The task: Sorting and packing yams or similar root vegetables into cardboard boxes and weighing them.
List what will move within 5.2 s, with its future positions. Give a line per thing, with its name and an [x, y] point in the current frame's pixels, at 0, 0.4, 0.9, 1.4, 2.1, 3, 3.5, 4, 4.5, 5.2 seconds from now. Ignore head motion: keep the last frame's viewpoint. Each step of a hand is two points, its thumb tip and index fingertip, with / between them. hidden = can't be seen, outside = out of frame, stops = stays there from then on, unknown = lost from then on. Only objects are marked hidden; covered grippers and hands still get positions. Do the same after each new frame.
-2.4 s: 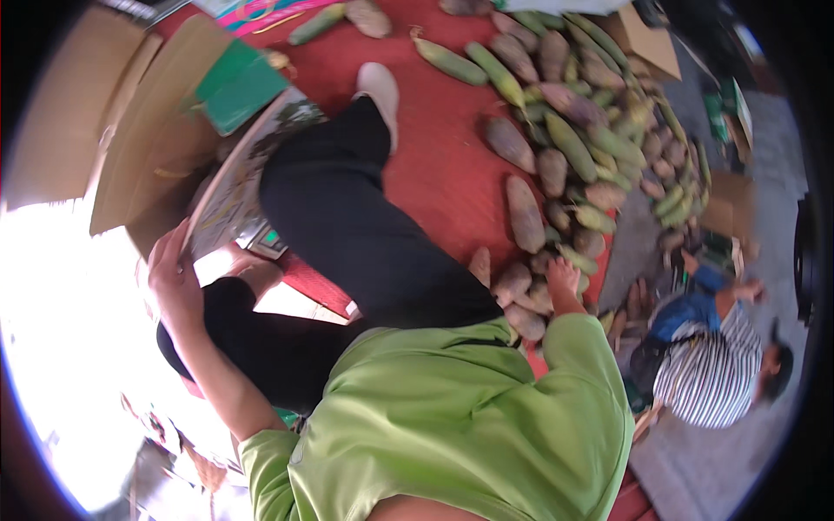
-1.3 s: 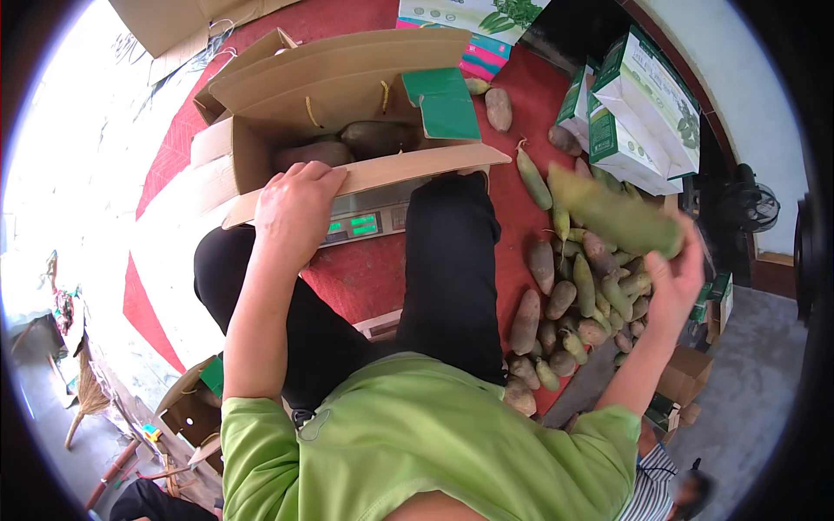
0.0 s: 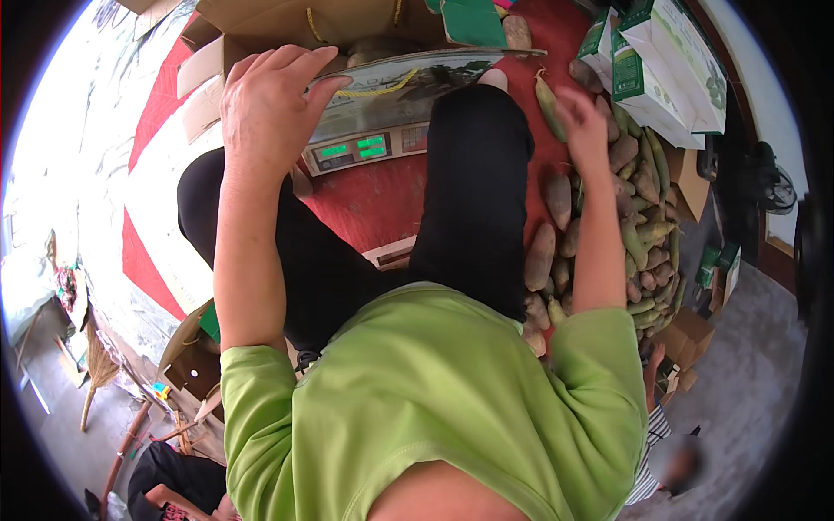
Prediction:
green and white cardboard box with yellow handles: [358, 55] [388, 56] [398, 52] [409, 33] [414, 24] [354, 25] [318, 23] [318, 52] [330, 49] [350, 48]
purplish-brown radish: [479, 283] [479, 283] [479, 283] [479, 283] [475, 292] [618, 71] [371, 24] [430, 34] stops
left hand: [340, 80]/[328, 50] [350, 79]/[333, 51] [315, 84]/[313, 55] [286, 78]/[292, 56] [293, 83]/[299, 57] [328, 90]/[329, 72] [331, 91]/[331, 72] [313, 78]/[307, 55] [326, 81]/[318, 56] [155, 91]/[165, 76]
right hand: [556, 106]/[559, 92] [501, 250]/[499, 245] [472, 240]/[473, 236] [495, 268]/[495, 266] [474, 274]/[488, 276] [626, 85]/[655, 65] [379, 29]/[371, 5] outside [549, 29]/[547, 18] [496, 27]/[493, 24]

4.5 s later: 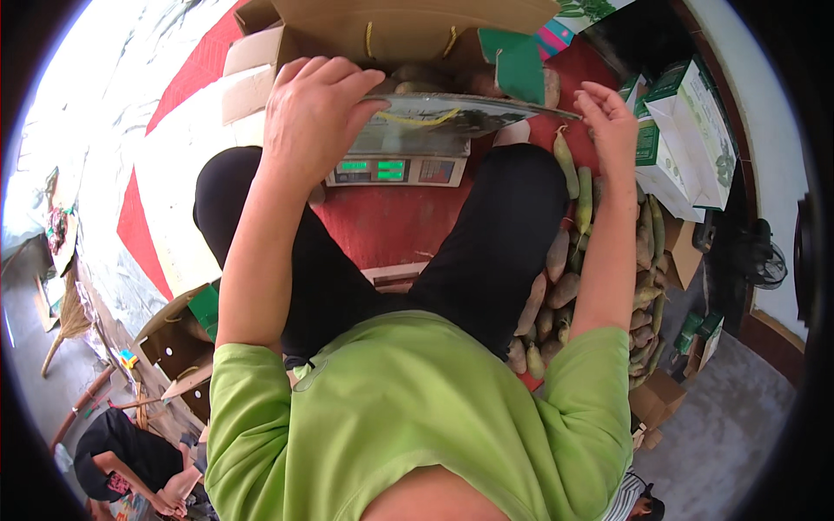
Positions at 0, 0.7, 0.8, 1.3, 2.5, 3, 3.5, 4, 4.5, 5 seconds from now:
green and white cardboard box with yellow handles: [397, 76] [396, 72] [398, 68] [403, 62] [236, 77] [129, 227] [179, 269] [171, 252] stops
left hand: [379, 102]/[376, 76] [210, 63]/[222, 50] [184, 73]/[200, 59] [335, 100]/[335, 73] [166, 154]/[163, 155] [115, 304]/[114, 304] [142, 337]/[137, 328] [179, 206]/[179, 189] [438, 160]/[452, 143] [416, 139]/[424, 136]
right hand: [584, 93]/[584, 82] [536, 82]/[532, 76] [531, 83]/[529, 78] [550, 5]/outside outside [136, 142]/[141, 132] [159, 196]/[162, 186] [439, 24]/[441, 18] [600, 117]/[614, 109] [634, 89]/[659, 87]

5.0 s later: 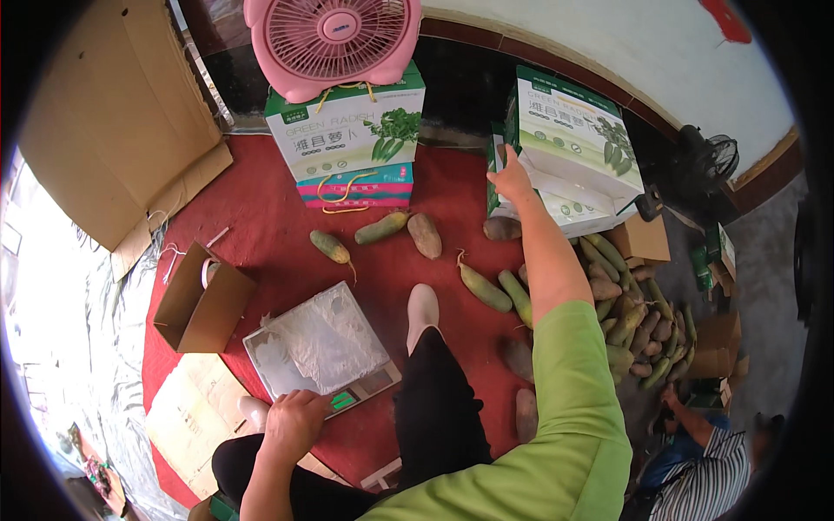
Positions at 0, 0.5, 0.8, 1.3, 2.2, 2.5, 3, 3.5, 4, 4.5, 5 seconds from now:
green and white cardboard box with yellow handles: [571, 134] [600, 150] [612, 164] [614, 165] [607, 179] [611, 181] [574, 168] [254, 396] [268, 374] [261, 392] [272, 392]
left hand: [322, 411]/[327, 403] [328, 419]/[332, 403] [334, 419]/[334, 407] [326, 418]/[322, 408] [327, 426]/[324, 410] [326, 430]/[322, 417] [311, 419]/[308, 396] [236, 426]/[229, 416] [274, 442]/[275, 431] [265, 437]/[269, 421] [267, 438]/[268, 418]
right hand: [491, 174]/[512, 144] [566, 215]/[597, 201] [614, 230]/[625, 225] [548, 155]/[563, 134] [571, 190]/[576, 164] [601, 193]/[607, 171] [685, 191]/[684, 172] [332, 289]/[318, 263] [348, 281]/[358, 281] [319, 362]/[331, 351] [361, 325]/[366, 306]

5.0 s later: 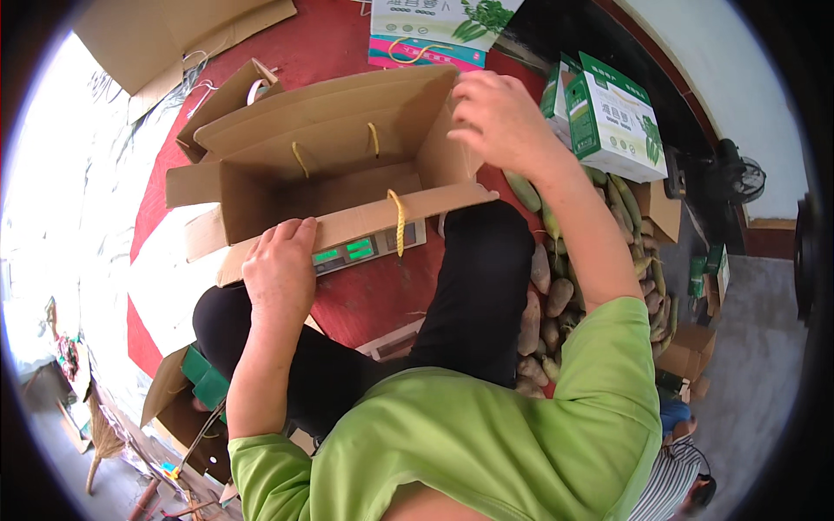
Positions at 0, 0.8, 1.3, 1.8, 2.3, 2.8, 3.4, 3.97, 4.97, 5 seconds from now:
green and white cardboard box with yellow handles: [339, 176] [353, 157] [346, 151] [348, 156] [345, 151] [340, 173] [340, 177] [330, 181] [336, 188] [338, 189]
long purplish-brown radish: [529, 323] [529, 323] [529, 323] [528, 321] [519, 317] [498, 295] [530, 252] [394, 85] hidden hidden
left hand: [298, 247]/[308, 222] [288, 232]/[303, 211] [280, 225]/[290, 207] [277, 240]/[295, 213] [275, 250]/[296, 216] [295, 262]/[309, 227] [320, 256]/[323, 225] [321, 255]/[323, 224] [304, 253]/[313, 227] [299, 254]/[309, 226]
right hand: [456, 132]/[464, 118] [542, 245]/[542, 223] [493, 360]/[493, 361] [521, 340]/[533, 333] [503, 333]/[526, 327] [484, 295]/[499, 303] [512, 271]/[527, 258] [416, 144]/[406, 56] [345, 172]/[326, 149] [332, 162]/[314, 136]

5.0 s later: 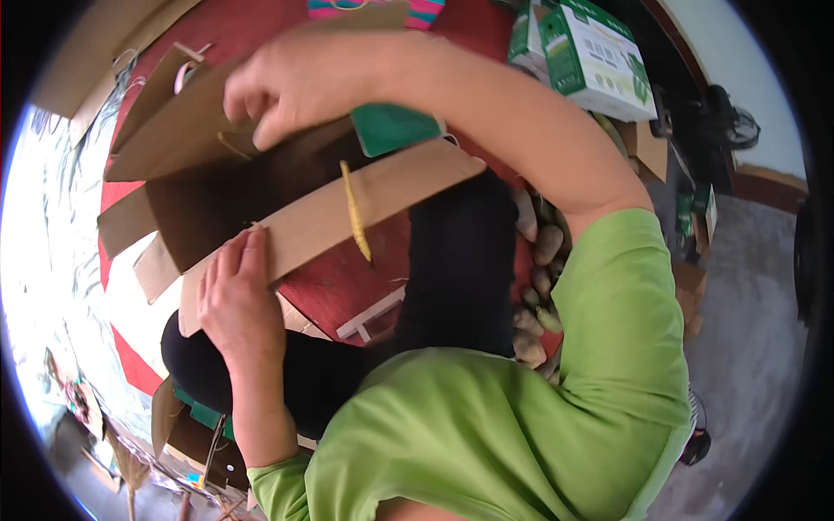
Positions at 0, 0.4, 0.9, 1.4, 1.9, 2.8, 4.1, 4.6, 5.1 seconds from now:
green and white cardboard box with yellow handles: [280, 176] [304, 145] [297, 148] [295, 153] [288, 156] [255, 171] [291, 154] [292, 134] [287, 143]
tapered purplish-brown radish: [523, 215] [523, 215] [518, 213] [509, 242] [512, 225] [279, 41] [267, 166] stops
green radish: [566, 232] [566, 232] [566, 232] [566, 232] [566, 232] [566, 232] [566, 232] [566, 232] [541, 232]
left hand: [250, 265]/[255, 229] [241, 271]/[251, 227] [231, 280]/[248, 229] [232, 287]/[246, 230] [258, 271]/[258, 232] [277, 264]/[269, 232] [262, 271]/[263, 227] [234, 277]/[244, 232] [229, 283]/[239, 233]
right hand: [265, 146]/[240, 117] [517, 143]/[521, 130] [510, 234]/[528, 210] [516, 253]/[512, 227] [507, 244]/[500, 221] [326, 121]/outside [531, 84]/[531, 62] [501, 244]/[502, 239] [546, 249]/[566, 244]

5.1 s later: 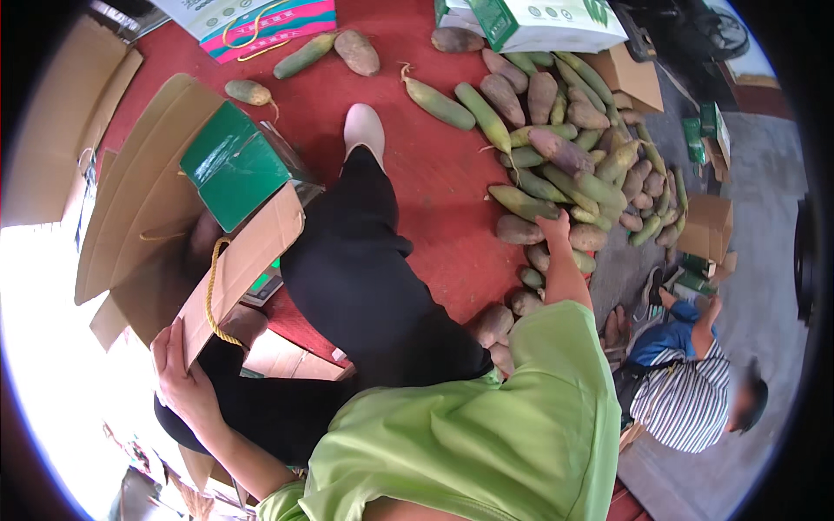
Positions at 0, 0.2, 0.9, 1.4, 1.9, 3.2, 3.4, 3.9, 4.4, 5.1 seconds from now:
green and white cardboard box with yellow handles: [189, 228] [191, 231] [187, 241] [173, 256] [171, 262] [192, 229] [191, 231] [197, 241] [184, 250] [170, 271]
green radish: [524, 203] [521, 205] [504, 194] [432, 105] [138, 258] [228, 242] stops
green radish with thin root tail: [438, 103] [438, 103] [438, 103] [438, 103] [438, 103] [438, 103] [439, 102] [426, 99] [430, 132] [187, 81]
left hand: [182, 359]/[175, 320] [181, 359]/[176, 322] [197, 351]/[184, 320] [197, 343]/[187, 317] [202, 340]/[191, 315] [187, 360]/[179, 324] [189, 362]/[180, 325] [197, 363]/[183, 330] [198, 361]/[184, 323] [205, 342]/[192, 319]
right hand: [539, 218]/[562, 206] [534, 216]/[554, 213] [515, 197]/[536, 181] [514, 110]/[541, 57] [155, 253]/[132, 204] [473, 169]/[478, 159] [464, 148]/[469, 132] [450, 130]/[457, 100] [447, 162]/[458, 148] [294, 132]/[255, 48]

